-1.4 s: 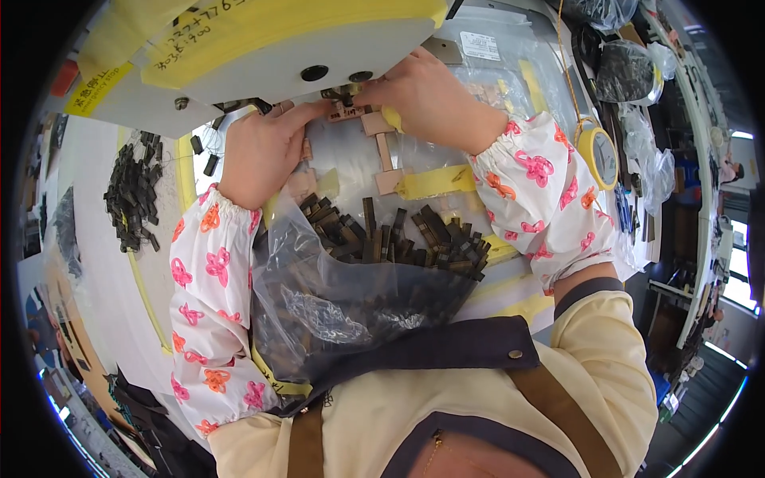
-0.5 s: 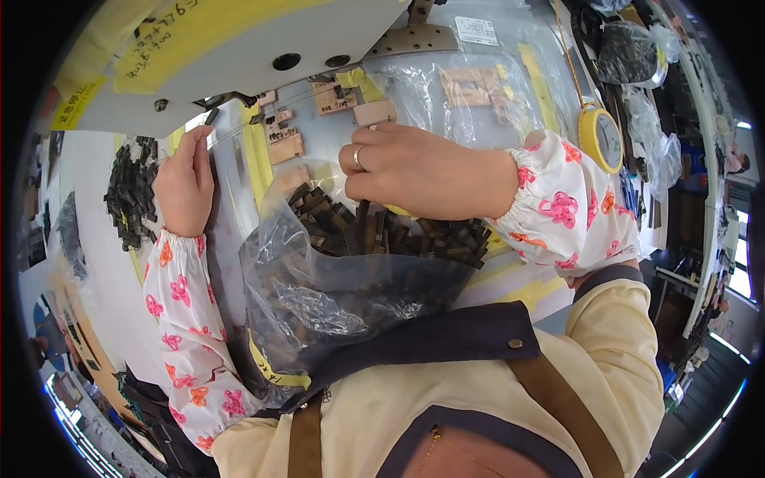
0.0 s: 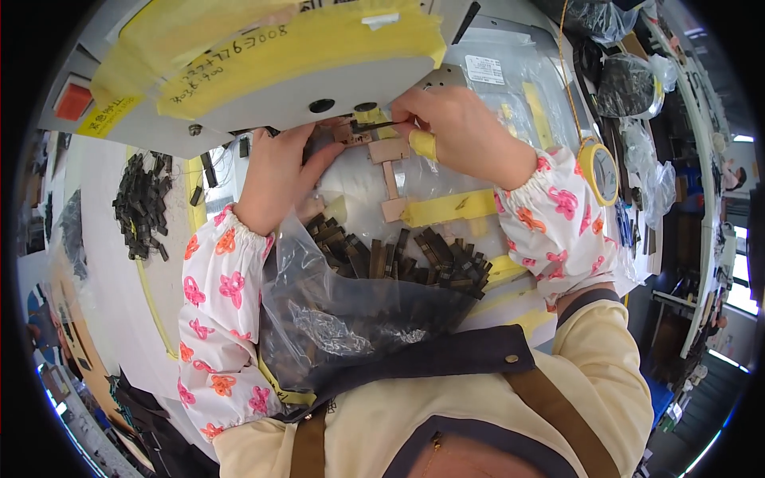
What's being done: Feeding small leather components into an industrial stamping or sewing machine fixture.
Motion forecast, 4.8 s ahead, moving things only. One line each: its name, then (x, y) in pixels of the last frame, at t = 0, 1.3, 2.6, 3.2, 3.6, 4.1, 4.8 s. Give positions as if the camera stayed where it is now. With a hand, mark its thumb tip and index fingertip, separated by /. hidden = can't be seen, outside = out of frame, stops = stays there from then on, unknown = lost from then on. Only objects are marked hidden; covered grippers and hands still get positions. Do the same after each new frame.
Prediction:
dark webbing strip: (377, 125) (358, 124) (354, 125) (350, 116) (351, 119) (350, 114) (297, 129)
left hand: (327, 147)/(324, 121) (325, 144)/(351, 127) (316, 135)/(332, 124) (296, 140)/(321, 122) (298, 144)/(327, 123) (298, 140)/(327, 119) (236, 156)/(240, 143)
right hand: (410, 134)/(405, 120) (388, 131)/(370, 122) (387, 127)/(369, 124) (386, 118)/(368, 118) (387, 120)/(366, 122) (388, 113)/(366, 116) (400, 266)/(389, 255)

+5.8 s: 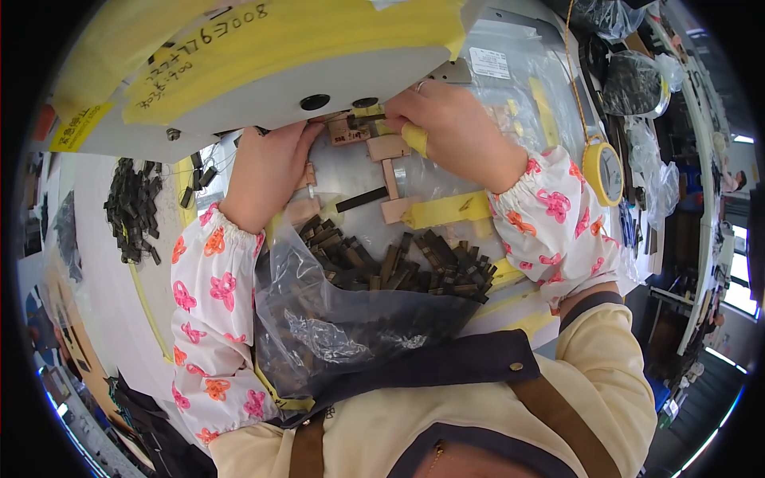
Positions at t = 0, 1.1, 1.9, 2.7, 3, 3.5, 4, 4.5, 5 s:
dark webbing strip: (366, 121) (355, 120) (359, 120) (349, 116) (350, 116) (352, 111) (268, 136) hidden hidden
dark webbing strip: (362, 200) (362, 200) (362, 200) (362, 200) (362, 200) (362, 200) (358, 205) (368, 109) (366, 121)
left hand: (313, 123)/(316, 109) (316, 138)/(345, 125) (318, 143)/(349, 121) (300, 144)/(328, 118) (300, 147)/(328, 120) (311, 138)/(328, 120) (212, 156)/(214, 149) (314, 124)/(317, 108) (309, 121)/(313, 107)
right hand: (407, 124)/(398, 109) (390, 125)/(375, 119) (385, 128)/(374, 121) (386, 120)/(363, 122) (387, 116)/(364, 119) (396, 120)/(369, 116) (388, 192)/(376, 185) (401, 118)/(391, 103) (414, 114)/(389, 112)

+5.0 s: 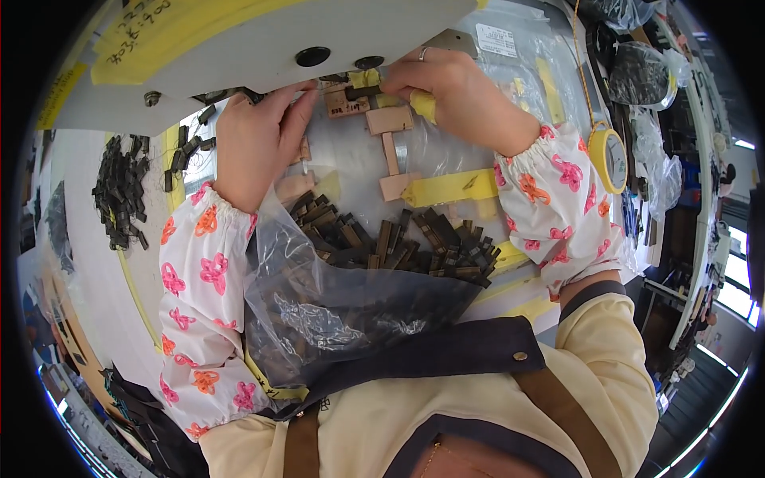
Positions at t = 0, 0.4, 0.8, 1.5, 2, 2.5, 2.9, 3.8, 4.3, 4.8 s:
dark webbing strip: (363, 92) (364, 89) (350, 93) (350, 93) (349, 86) (343, 83) (346, 83) hidden hidden hidden
left hand: (302, 94)/(306, 80) (312, 113)/(349, 94) (306, 125)/(331, 103) (296, 119)/(337, 92) (296, 125)/(327, 92) (294, 118)/(324, 90) (293, 116)/(325, 91) (264, 119)/(262, 98) (316, 93)/(313, 84) (297, 96)/(307, 83)
right hand: (414, 88)/(388, 85) (384, 95)/(368, 82) (388, 98)/(372, 94) (385, 97)/(365, 93) (385, 91)/(367, 90) (387, 90)/(363, 88) (386, 87)/(361, 84) (389, 244)/(389, 233) (393, 246)/(389, 234) (406, 165)/(407, 153)

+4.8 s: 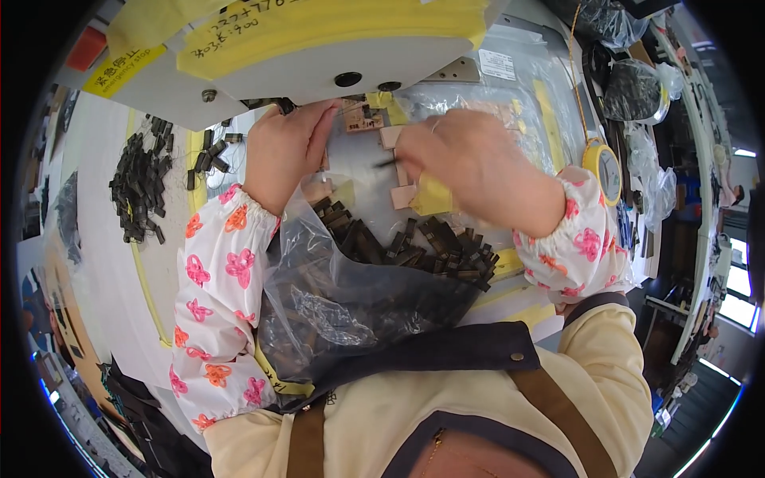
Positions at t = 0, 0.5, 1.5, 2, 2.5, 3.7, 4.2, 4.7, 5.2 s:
dark webbing strip: (387, 164) (372, 115) (372, 109) (367, 111) (373, 111) (368, 111) (372, 113) (367, 112) (366, 113)
left hand: (320, 110)/(329, 99) (327, 130)/(340, 117) (335, 129)/(366, 114) (325, 134)/(350, 118) (331, 126)/(366, 108) (319, 137)/(350, 117) (322, 145)/(362, 113) (319, 139)/(349, 112) (310, 143)/(344, 113)
right hand: (416, 178)/(417, 166) (421, 118)/(403, 109) (394, 113)/(380, 103) (401, 117)/(381, 112) (410, 113)/(383, 108) (402, 122)/(388, 114) (403, 125)/(392, 117) (410, 130)/(383, 118) (398, 134)/(392, 126)

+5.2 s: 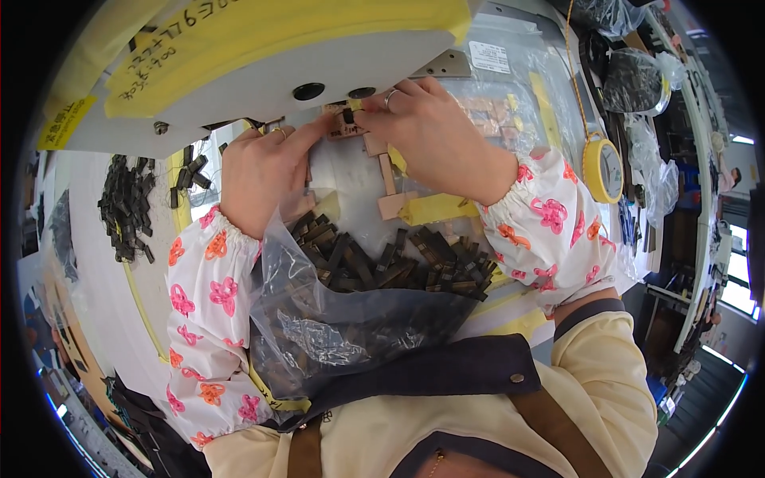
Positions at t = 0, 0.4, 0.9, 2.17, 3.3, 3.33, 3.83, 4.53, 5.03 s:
dark webbing strip: hidden hidden hidden (419, 241) (365, 111) (364, 110) (369, 112) (349, 114) (353, 115)
left hand: (291, 152)/(325, 118) (292, 130)/(322, 112) (294, 132)/(324, 113) (312, 124)/(314, 103) (298, 125)/(312, 113) (298, 126)/(312, 114) (315, 136)/(343, 116) (307, 139)/(329, 124) (310, 137)/(344, 117)
right hand: (383, 136)/(377, 128) (379, 128)/(373, 120) (385, 124)/(375, 122) (434, 251)/(449, 239) (407, 119)/(397, 109) (406, 119)/(396, 108) (404, 114)/(393, 105) (385, 120)/(367, 115) (383, 121)/(370, 115)

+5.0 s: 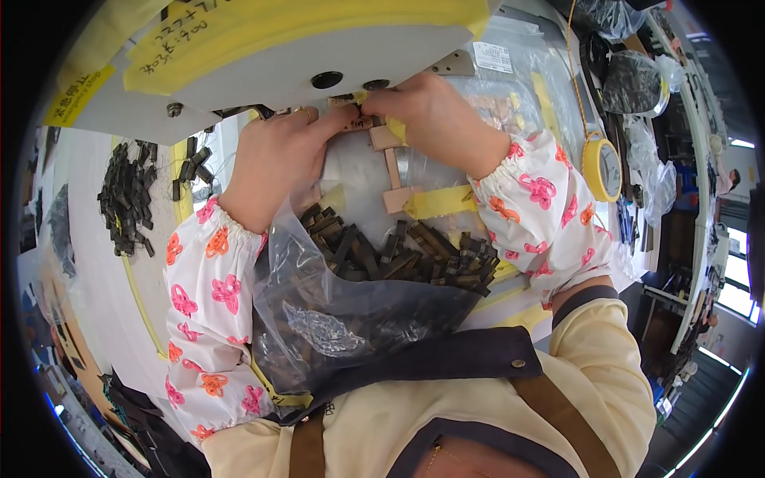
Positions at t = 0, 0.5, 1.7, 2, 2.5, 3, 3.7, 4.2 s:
left hand: (315, 132)/(349, 112) (306, 126)/(332, 108) (251, 105)/(255, 95) (249, 103)/(245, 97) (306, 111)/(311, 99) (296, 108)/(303, 93) (313, 127)/(331, 109) (315, 128)/(338, 111)
right hand: (388, 118)/(375, 111) (390, 107)/(372, 108) (372, 198)/(365, 193) (364, 247)/(356, 236) (396, 127)/(396, 117) (406, 106)/(395, 98) (402, 108)/(390, 93) (410, 113)/(392, 104)

